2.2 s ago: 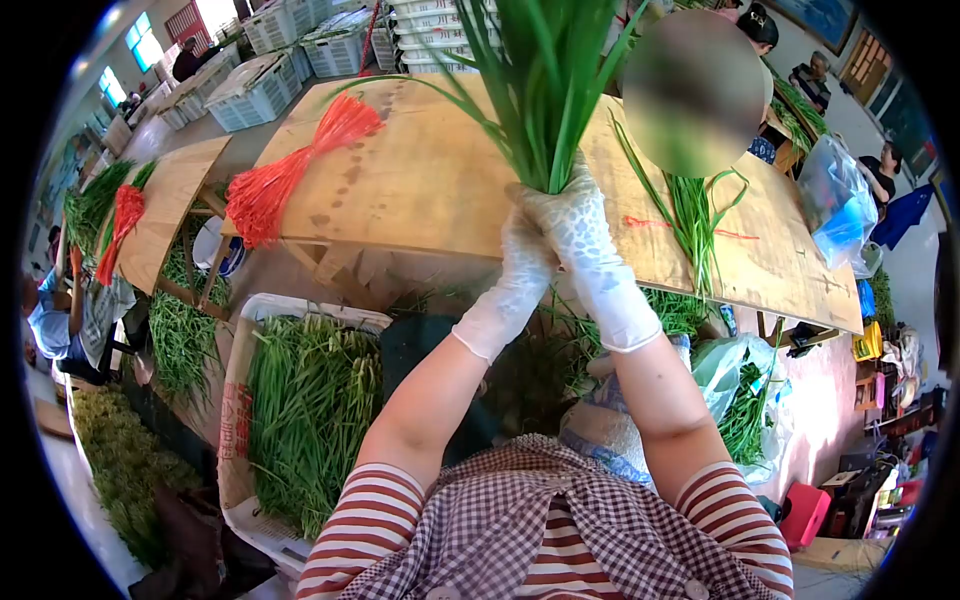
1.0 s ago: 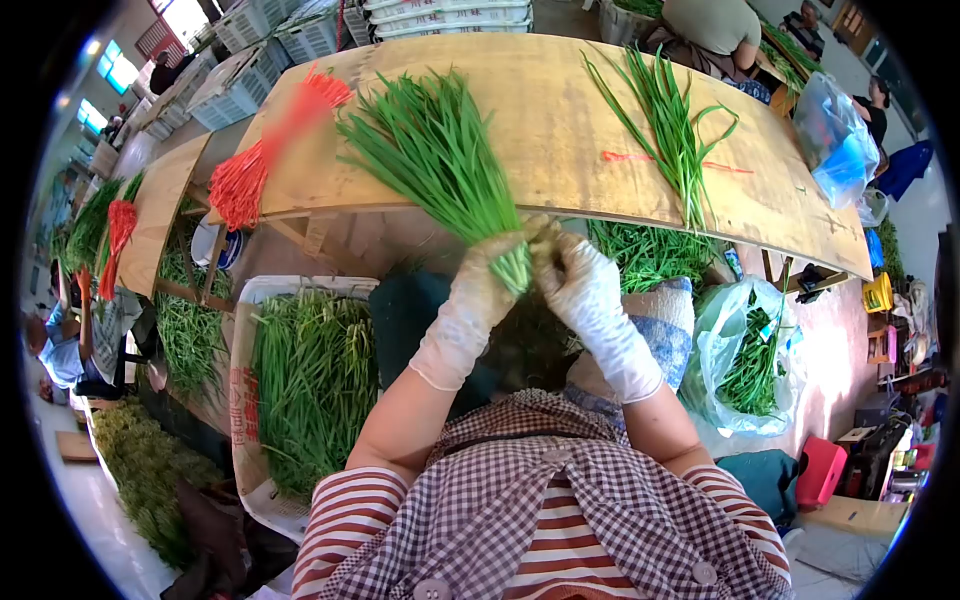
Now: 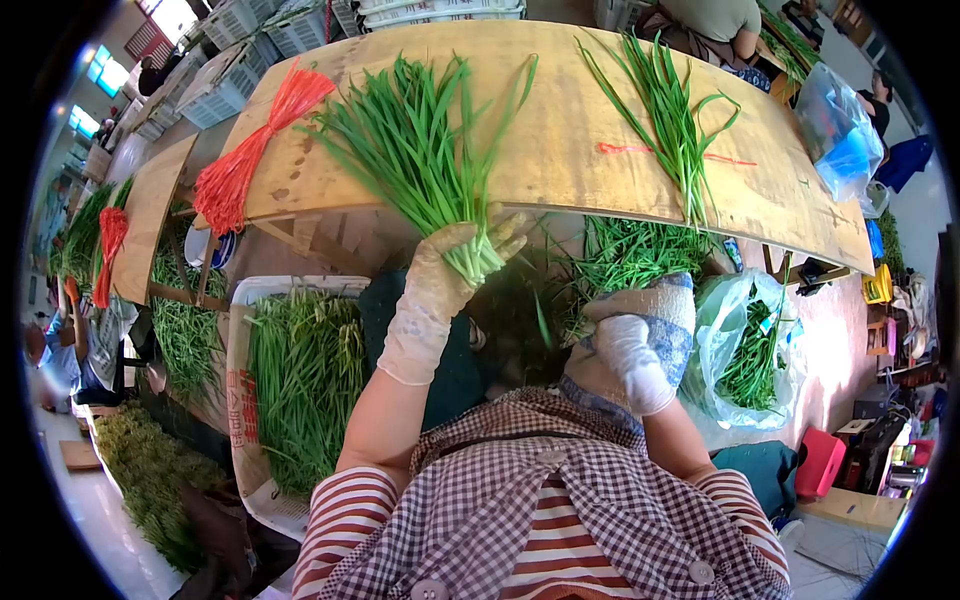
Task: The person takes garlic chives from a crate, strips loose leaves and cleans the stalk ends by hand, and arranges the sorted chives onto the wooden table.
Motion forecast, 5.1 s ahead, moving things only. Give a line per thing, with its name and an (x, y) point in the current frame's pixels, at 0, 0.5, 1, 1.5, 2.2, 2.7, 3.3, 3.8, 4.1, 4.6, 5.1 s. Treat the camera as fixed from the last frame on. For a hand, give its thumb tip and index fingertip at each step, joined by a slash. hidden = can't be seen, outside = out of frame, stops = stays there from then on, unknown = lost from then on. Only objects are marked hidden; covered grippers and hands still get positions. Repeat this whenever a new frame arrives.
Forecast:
bunch of garlic chives: (420, 162) (534, 237) (458, 252) (515, 224) (865, 258) (672, 117) (663, 108) (709, 149) stops
left hand: (466, 230)/(487, 205) (502, 382)/(496, 360) (461, 405)/(457, 388) (499, 374)/(493, 344) (724, 291)/(706, 217) (659, 239)/(652, 187) (593, 266)/(607, 229) (340, 491)/(325, 485) (338, 441)/(312, 424) (346, 401)/(332, 391) (354, 419)/(328, 407)
right hand: (596, 337)/(606, 333) (483, 311)/(497, 267) (576, 307)/(564, 295) (508, 432)/(496, 347) (820, 232)/(822, 210) (692, 157)/(720, 174) (675, 182)/(698, 162) (390, 372)/(364, 325) (353, 408)/(332, 370) (362, 396)/(351, 363) (326, 393)/(343, 359)

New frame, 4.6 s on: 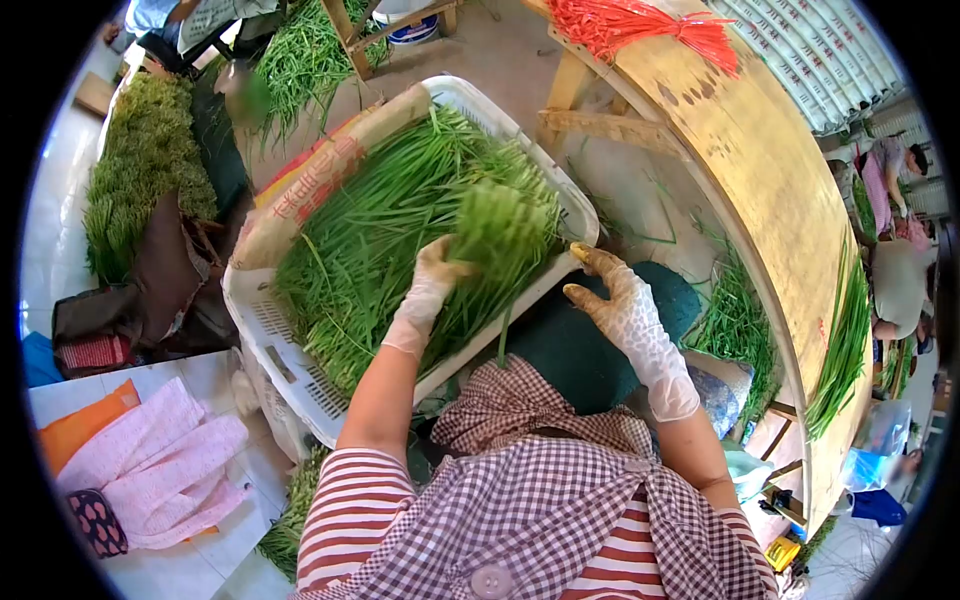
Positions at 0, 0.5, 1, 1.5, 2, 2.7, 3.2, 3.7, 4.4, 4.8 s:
bunch of garlic chives: (487, 240) (488, 231) (515, 215) (509, 267) (496, 287) (516, 273) (637, 222) (874, 231) (823, 409) hidden
left hand: (478, 264)/(466, 240) (493, 293)/(478, 258) (510, 215)/(519, 210) (480, 210)/(487, 203) (536, 271)/(544, 250) (498, 260)/(510, 249) (402, 347)/(423, 331) (319, 345)/(309, 326) (838, 326)/(836, 339) unknown
right hand: (569, 290)/(579, 250) (482, 242)/(517, 226) (519, 238)/(533, 224) (479, 295)/(490, 274) (480, 314)/(490, 287) (523, 277)/(536, 241) (715, 166)/(692, 148) (816, 277)/(827, 267) (761, 511)/(788, 507) (887, 396)/(919, 384)

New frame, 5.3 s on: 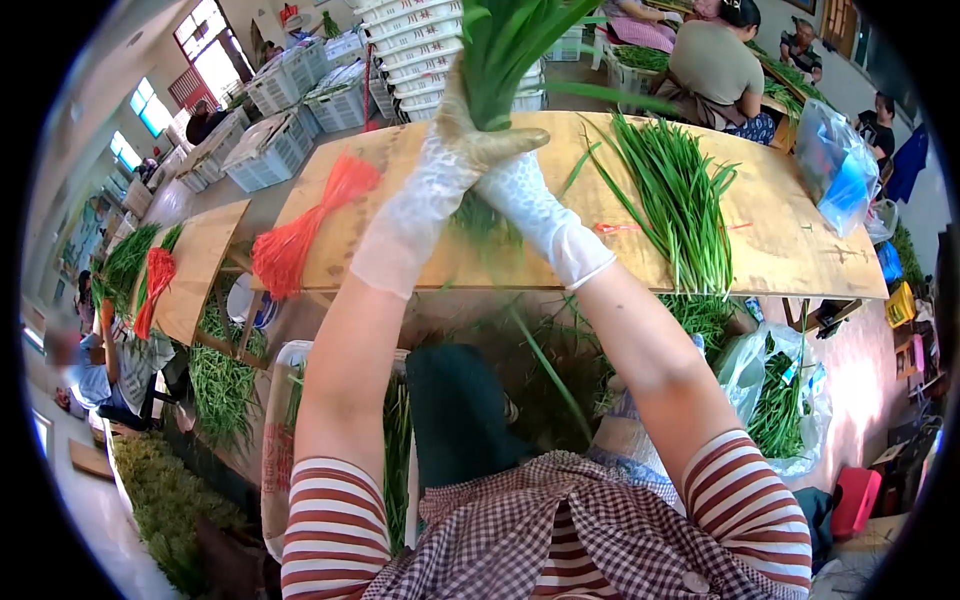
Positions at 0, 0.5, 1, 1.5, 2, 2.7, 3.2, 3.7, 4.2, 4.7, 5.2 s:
bunch of garlic chives: (492, 97) (393, 386) (472, 385) (478, 380) (482, 408) (482, 412) (468, 406) (470, 409) (461, 413) (442, 410) (465, 417)
left hand: (528, 128)/(479, 68) (289, 352)/(299, 367) (387, 357)/(396, 379) (373, 370)/(388, 391) (387, 385)/(394, 402) (390, 390)/(399, 401) (367, 392)/(377, 401) (374, 396)/(382, 406) (356, 409)/(367, 414) (343, 406)/(354, 413) (366, 401)/(374, 409)
right hand: (454, 151)/(461, 123) (582, 368)/(576, 331) (584, 387)/(576, 382) (587, 392)/(587, 369) (589, 372)/(594, 336) (599, 385)/(601, 364) (579, 413)/(579, 400) (579, 415)/(575, 406) (575, 417)/(571, 407) (602, 394)/(605, 391) (574, 408)/(559, 400)

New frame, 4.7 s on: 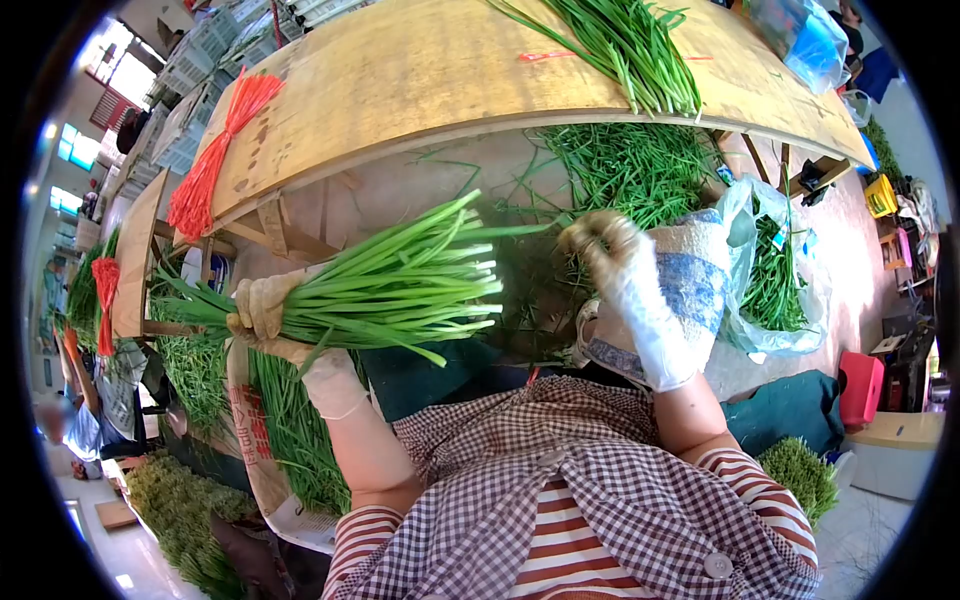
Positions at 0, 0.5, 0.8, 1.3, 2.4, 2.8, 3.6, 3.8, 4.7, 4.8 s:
bunch of garlic chives: (357, 295) (387, 299) (372, 294) (375, 295) (390, 266) (383, 271) (372, 262) (372, 260) (379, 265) (379, 266)
left hand: (232, 315)/(254, 324) (256, 301)/(274, 313) (250, 305)/(269, 318) (251, 306)/(270, 321) (278, 274)/(291, 288) (277, 279)/(288, 290) (266, 282)/(276, 290) (267, 280)/(282, 286) stops
right hand: (565, 241)/(568, 237) (525, 252)/(505, 249) (561, 236)/(550, 244) (554, 251)/(552, 245) (503, 288)/(500, 265) (541, 238)/(537, 199) (553, 258)/(531, 248) (509, 296)/(506, 290) (504, 277)/(497, 267) (500, 277)/(496, 265)

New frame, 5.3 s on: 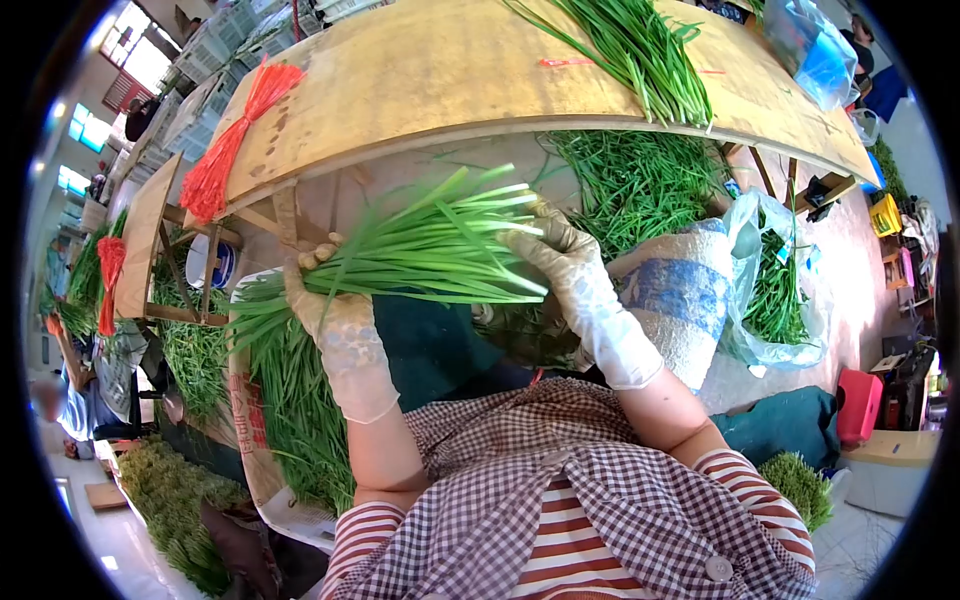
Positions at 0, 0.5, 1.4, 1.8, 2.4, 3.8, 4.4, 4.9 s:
bunch of garlic chives: (402, 255) (405, 267) (379, 256) (359, 248) (389, 259) (480, 85) (458, 217) (450, 226)
left hand: (290, 257)/(305, 268) (299, 246)/(320, 257) (279, 272)/(294, 275) (262, 280)/(273, 279) (264, 243)/(277, 252) (455, 250)/(418, 204) (393, 173)/(404, 180) (341, 183)/(354, 213)
right hand: (515, 240)/(514, 223) (506, 231)/(502, 209) (484, 261)/(489, 258) (585, 230)/(595, 224) (505, 272)/(493, 256) (542, 199)/(557, 144) (534, 248)/(532, 158) (602, 182)/(591, 177)

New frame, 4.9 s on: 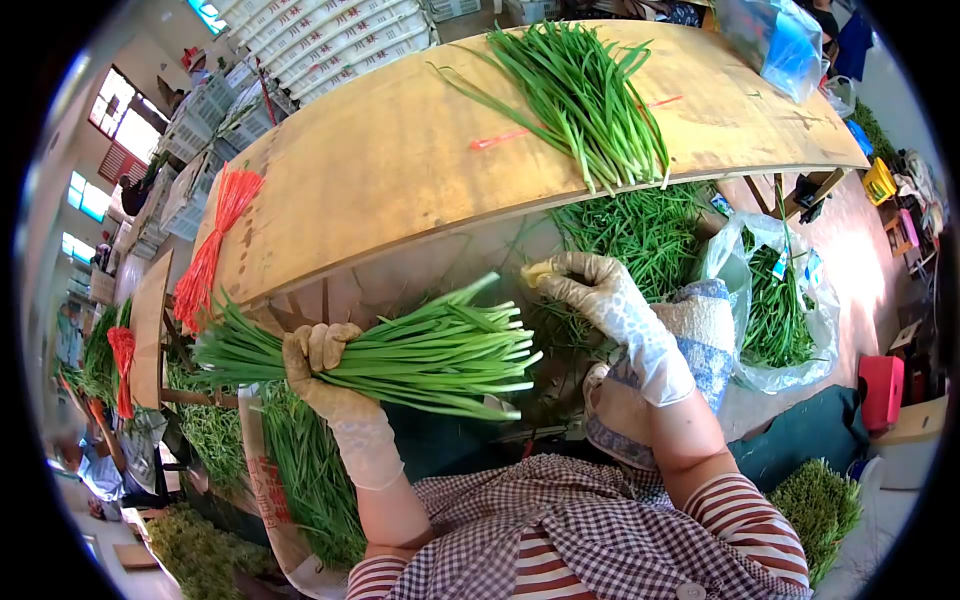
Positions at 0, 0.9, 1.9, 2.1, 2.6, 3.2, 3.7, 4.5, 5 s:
bunch of garlic chives: (393, 357) (378, 355) (396, 359) (388, 357) (373, 358) (367, 357) (366, 356) (337, 353) (356, 361)
left hand: (287, 336)/(305, 359) (267, 346)/(288, 370) (298, 359)/(319, 382) (285, 360)/(307, 383) (275, 362)/(297, 384) (278, 354)/(298, 374) (271, 351)/(291, 371) (237, 365)/(263, 386) (256, 366)/(279, 388)
right hand: (542, 282)/(534, 274) (514, 329)/(511, 315) (517, 303)/(508, 273) (560, 273)/(555, 250) (489, 338)/(489, 307) (506, 332)/(498, 314) (497, 341)/(467, 325) (520, 297)/(517, 283) (513, 299)/(509, 286)

